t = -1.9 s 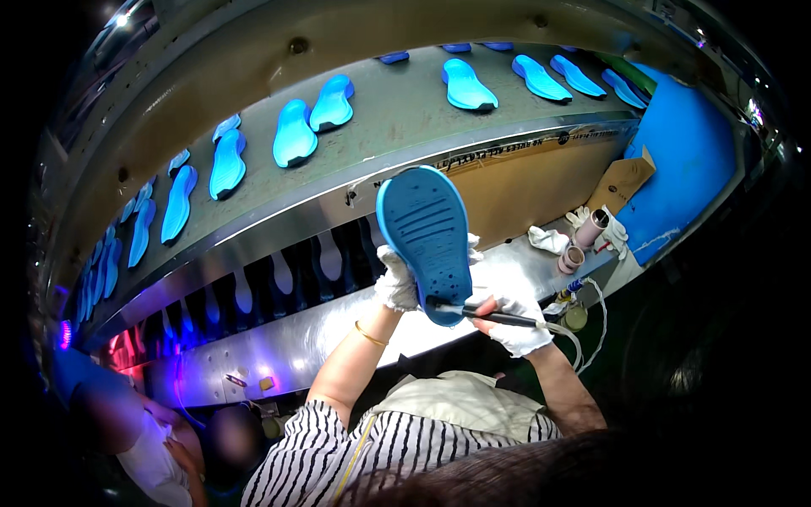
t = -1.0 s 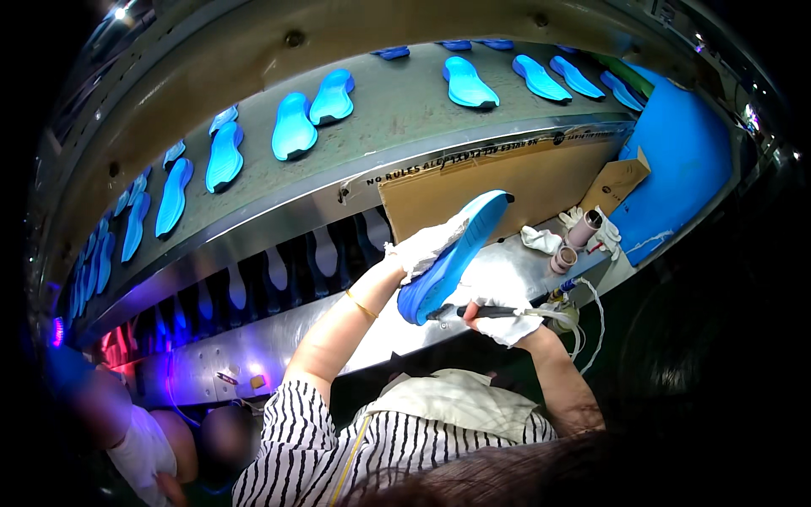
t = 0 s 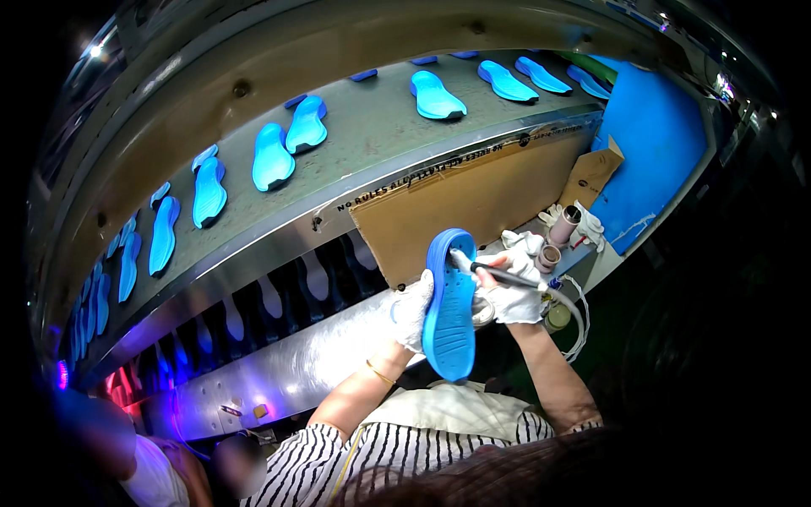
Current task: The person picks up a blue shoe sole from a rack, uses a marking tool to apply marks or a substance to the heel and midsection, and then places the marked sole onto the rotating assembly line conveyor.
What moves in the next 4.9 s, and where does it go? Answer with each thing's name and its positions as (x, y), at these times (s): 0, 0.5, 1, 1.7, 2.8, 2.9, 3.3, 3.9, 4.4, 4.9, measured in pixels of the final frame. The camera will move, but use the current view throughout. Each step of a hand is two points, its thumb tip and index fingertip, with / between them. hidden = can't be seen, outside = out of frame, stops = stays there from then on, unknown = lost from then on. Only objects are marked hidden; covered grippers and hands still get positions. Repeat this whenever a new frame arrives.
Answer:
blue shoe sole: (450, 304) (432, 289) (422, 279) (407, 244) (414, 239) (414, 245) (428, 247) (442, 292) (415, 262) (406, 273)
black applicator brush with hose: (497, 273) (471, 318) (482, 305) (461, 337) (455, 332) (456, 334) (450, 317) (472, 305) (453, 329) (474, 275)
left hand: (425, 270)/(459, 275) (401, 261)/(449, 264) (390, 262)/(441, 258) (376, 255)/(425, 238) (370, 234)/(428, 237) (369, 235)/(429, 240) (395, 228)/(428, 241) (438, 258)/(448, 269) (387, 248)/(437, 254) (378, 258)/(433, 259)
right hand: (479, 271)/(490, 265) (452, 313)/(454, 296) (464, 305)/(469, 298) (439, 342)/(442, 338) (435, 340)/(438, 333) (432, 351)/(438, 342) (431, 329)/(435, 321) (465, 325)/(461, 319) (428, 337)/(425, 331) (443, 266)/(444, 266)

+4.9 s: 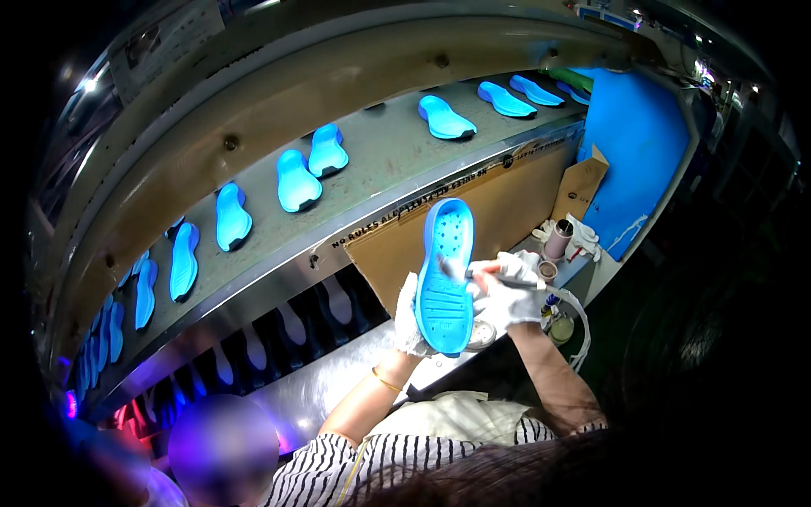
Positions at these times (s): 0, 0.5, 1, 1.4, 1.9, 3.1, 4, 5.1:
blue shoe sole: (446, 276) (425, 272) (420, 262) (395, 155) (351, 153) stops
blue shoe sole: (327, 150) (327, 150) (327, 150) (327, 150) (325, 163) (369, 359) (389, 358) (338, 318)
black applicator brush with hose: (497, 278) (483, 268) (484, 229) (519, 243) (496, 275) (482, 313) (434, 355) (434, 369)
left hand: (406, 274)/(457, 270) (395, 264)/(437, 256) (400, 251)/(442, 250) (375, 144)/(419, 144) (343, 162)/(339, 136) (333, 289)/(386, 289) (350, 311)/(407, 304) (309, 321)/(373, 285)
right hand: (468, 273)/(469, 273) (464, 272)/(472, 262) (465, 222)/(467, 220) (494, 242)/(507, 237) (480, 280)/(489, 270) (464, 315)/(474, 304) (422, 340)/(414, 346) (411, 377)/(413, 367)

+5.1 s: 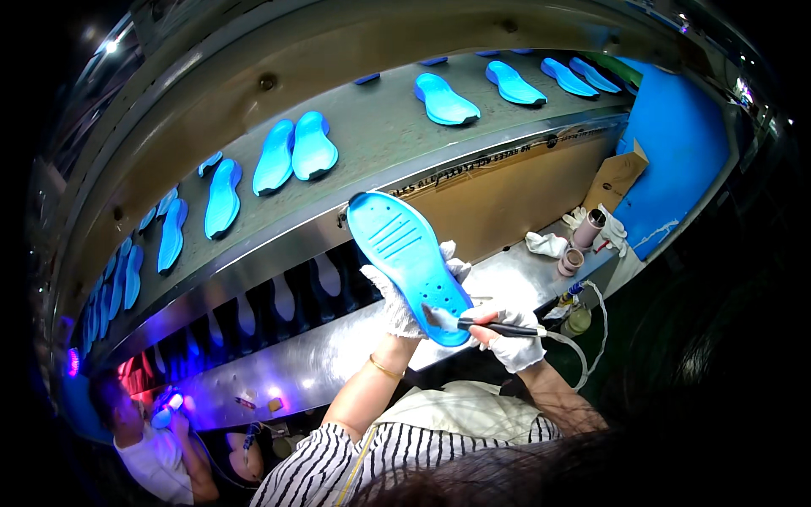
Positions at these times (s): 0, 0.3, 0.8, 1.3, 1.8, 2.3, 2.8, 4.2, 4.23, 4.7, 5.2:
blue shoe sole: (408, 266) (402, 258) (452, 269) (451, 278) (429, 261) (445, 310) (453, 300) (429, 244) stops
black applicator brush with hose: (494, 327) (494, 322) (495, 323) (487, 323) (506, 315) (519, 295) (485, 318) (484, 332) (488, 328) (484, 335) (472, 345)
left hand: (363, 270)/(437, 238) (352, 265)/(440, 236) (423, 255)/(458, 254) (451, 243)/(462, 249) (415, 232)/(445, 236) (424, 281)/(466, 282) (417, 265)/(465, 266) (390, 252)/(443, 237) (389, 251)/(443, 237) (384, 236)/(450, 232) (385, 230)/(451, 238)
right hand: (470, 334)/(473, 324) (477, 331)/(483, 320) (472, 340)/(468, 330) (469, 335)/(469, 335) (490, 326)/(491, 321) (502, 290)/(514, 285) (465, 317)/(473, 306) (462, 332)/(457, 326) (464, 332)/(460, 324) (460, 345)/(461, 335) (446, 358)/(450, 352)

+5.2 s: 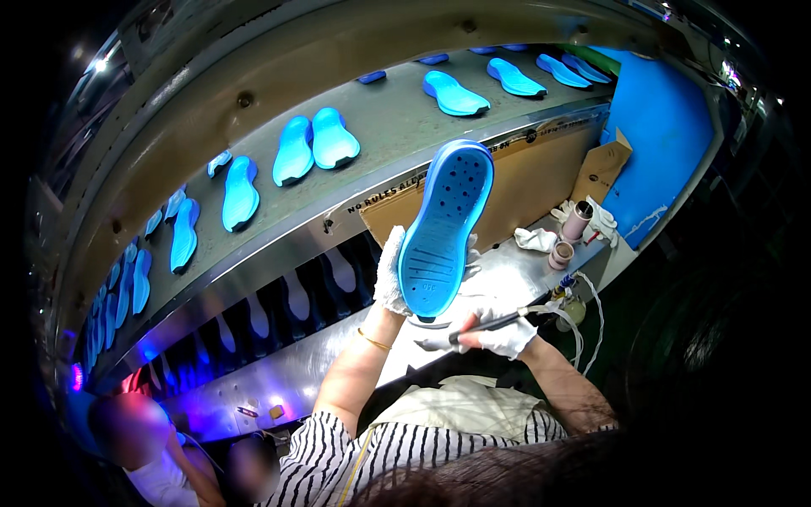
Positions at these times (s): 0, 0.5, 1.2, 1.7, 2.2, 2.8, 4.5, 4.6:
blue shoe sole: (444, 229) (470, 256) (480, 273) (453, 263) (440, 248) (434, 204) hidden hidden
blue shoe sole: (333, 138) (333, 138) (333, 138) (333, 138) (333, 138) (333, 138) (290, 273) (301, 290)
black applicator brush with hose: (484, 327) (479, 306) (499, 287) (487, 285) (489, 277) (510, 288) (493, 291) (492, 292)
left hand: (398, 223)/(458, 227) (442, 232)/(461, 245) (460, 245)/(482, 262) (422, 246)/(471, 254) (404, 243)/(448, 245) (398, 193)/(447, 198) (203, 231)/(226, 249) (225, 230)/(245, 253)
right hand: (460, 341)/(464, 335) (458, 322)/(460, 316) (484, 301)/(482, 291) (475, 281)/(476, 278) (466, 277)/(467, 269) (490, 286)/(491, 278) (474, 293)/(482, 282) (474, 293)/(483, 283)

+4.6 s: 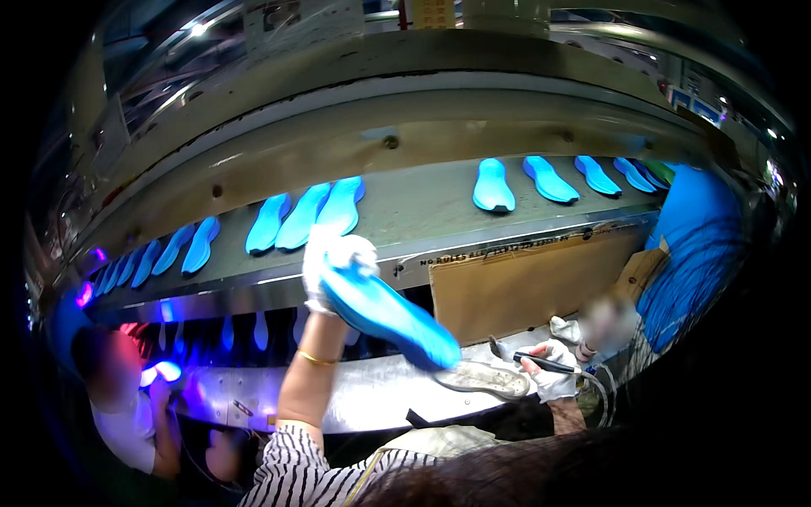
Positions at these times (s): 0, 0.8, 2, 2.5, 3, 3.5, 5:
blue shoe sole: (388, 314) (448, 375) (436, 335) (424, 317) (480, 317) (475, 328) (485, 350)
black applicator brush with hose: (539, 361) (493, 352) (483, 392) (502, 381) (502, 382) (497, 381) (506, 382)
left hand: (319, 236)/(336, 264) (414, 330)/(461, 331) (388, 328)/(461, 319) (372, 321)/(449, 297) (452, 302)/(487, 314) (478, 302)/(484, 308) (450, 329)/(491, 336)
right hand: (522, 359)/(532, 352) (470, 350)/(478, 340) (465, 394)/(471, 387) (479, 385)/(485, 379) (481, 394)/(483, 387) (483, 383)/(480, 381) (493, 380)/(500, 359)

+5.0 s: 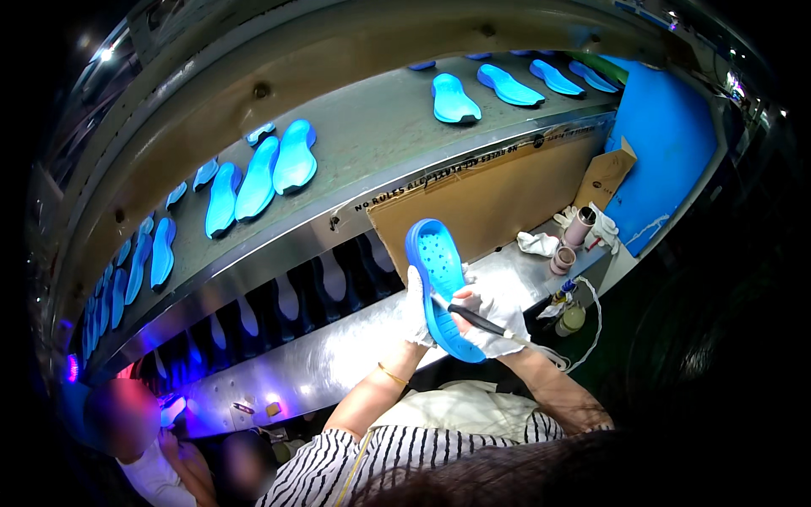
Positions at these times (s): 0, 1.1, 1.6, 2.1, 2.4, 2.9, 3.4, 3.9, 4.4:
blue shoe sole: (442, 290) (428, 240) (432, 234) (456, 235) (472, 263) (472, 279) (459, 249) (470, 253) (467, 247)
black applicator brush with hose: (475, 318) (483, 325) (493, 313) (485, 316) (482, 308) (508, 298) (506, 293) (521, 254) (511, 225)
left hand: (408, 269)/(453, 268) (387, 258)/(440, 233) (383, 240)/(444, 227) (406, 229)/(453, 233) (443, 238)/(465, 254) (451, 247)/(469, 266) (425, 245)/(471, 246) (430, 249)/(471, 251) (420, 241)/(473, 235)
right hand: (461, 318)/(463, 294) (460, 326)/(468, 320) (467, 325)/(471, 319) (461, 322)/(465, 315) (467, 325)/(468, 317) (497, 316)/(500, 307) (478, 305)/(476, 297) (493, 254)/(494, 249) (491, 228)/(498, 221)

